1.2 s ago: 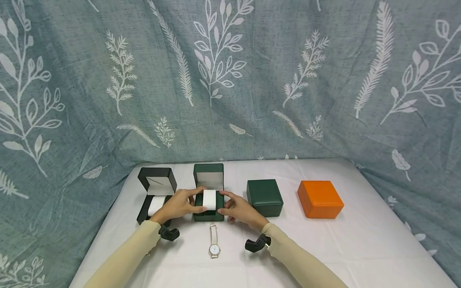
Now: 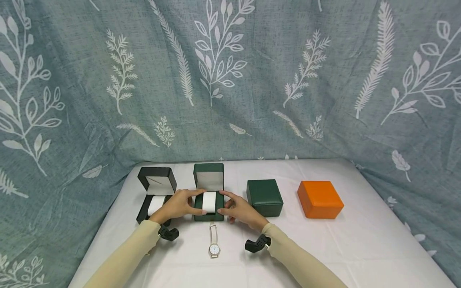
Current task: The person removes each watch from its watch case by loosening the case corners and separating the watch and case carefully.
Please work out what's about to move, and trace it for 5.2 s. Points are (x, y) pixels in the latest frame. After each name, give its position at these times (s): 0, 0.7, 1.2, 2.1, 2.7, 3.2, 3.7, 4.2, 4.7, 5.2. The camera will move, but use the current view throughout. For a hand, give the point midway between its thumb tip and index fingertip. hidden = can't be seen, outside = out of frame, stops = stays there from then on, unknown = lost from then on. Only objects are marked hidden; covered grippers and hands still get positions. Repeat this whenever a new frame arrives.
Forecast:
left hand: (213, 199) (213, 199) (213, 199) (211, 194) (221, 196) (234, 198) (245, 199) (252, 198) (257, 198) (257, 196)
right hand: (225, 199) (224, 199) (224, 199) (226, 197) (232, 192) (246, 190) (260, 191) (272, 192) (278, 194) (279, 196)

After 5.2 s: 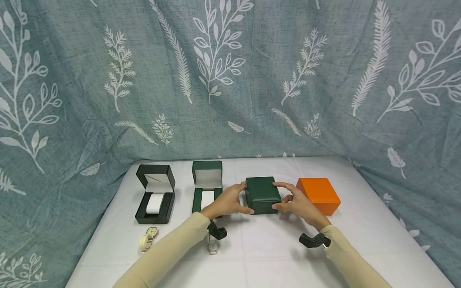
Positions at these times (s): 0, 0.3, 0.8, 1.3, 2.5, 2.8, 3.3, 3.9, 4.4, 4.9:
right hand: (277, 193) (278, 192) (277, 191) (276, 191) (275, 190) (275, 189) (275, 185) (276, 180) (276, 176) (279, 172)

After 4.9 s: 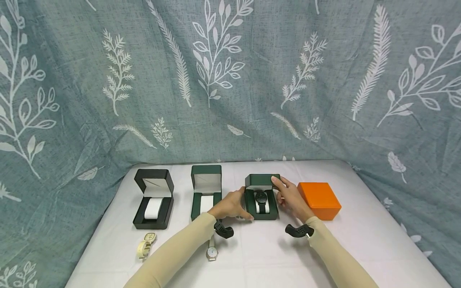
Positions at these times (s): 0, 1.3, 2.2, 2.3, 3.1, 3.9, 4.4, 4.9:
right hand: (279, 176) (277, 181) (276, 195) (276, 197) stops

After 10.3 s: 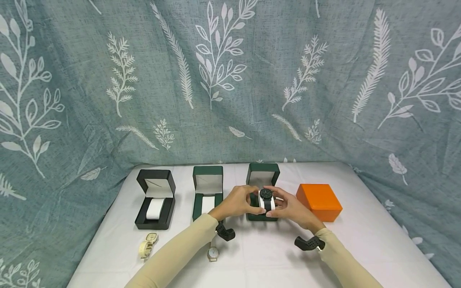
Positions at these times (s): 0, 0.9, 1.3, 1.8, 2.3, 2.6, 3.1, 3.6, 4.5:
black wristwatch: (267, 198) (268, 198) (268, 198) (268, 198) (270, 197) (271, 197) (271, 197) (272, 198) (276, 198)

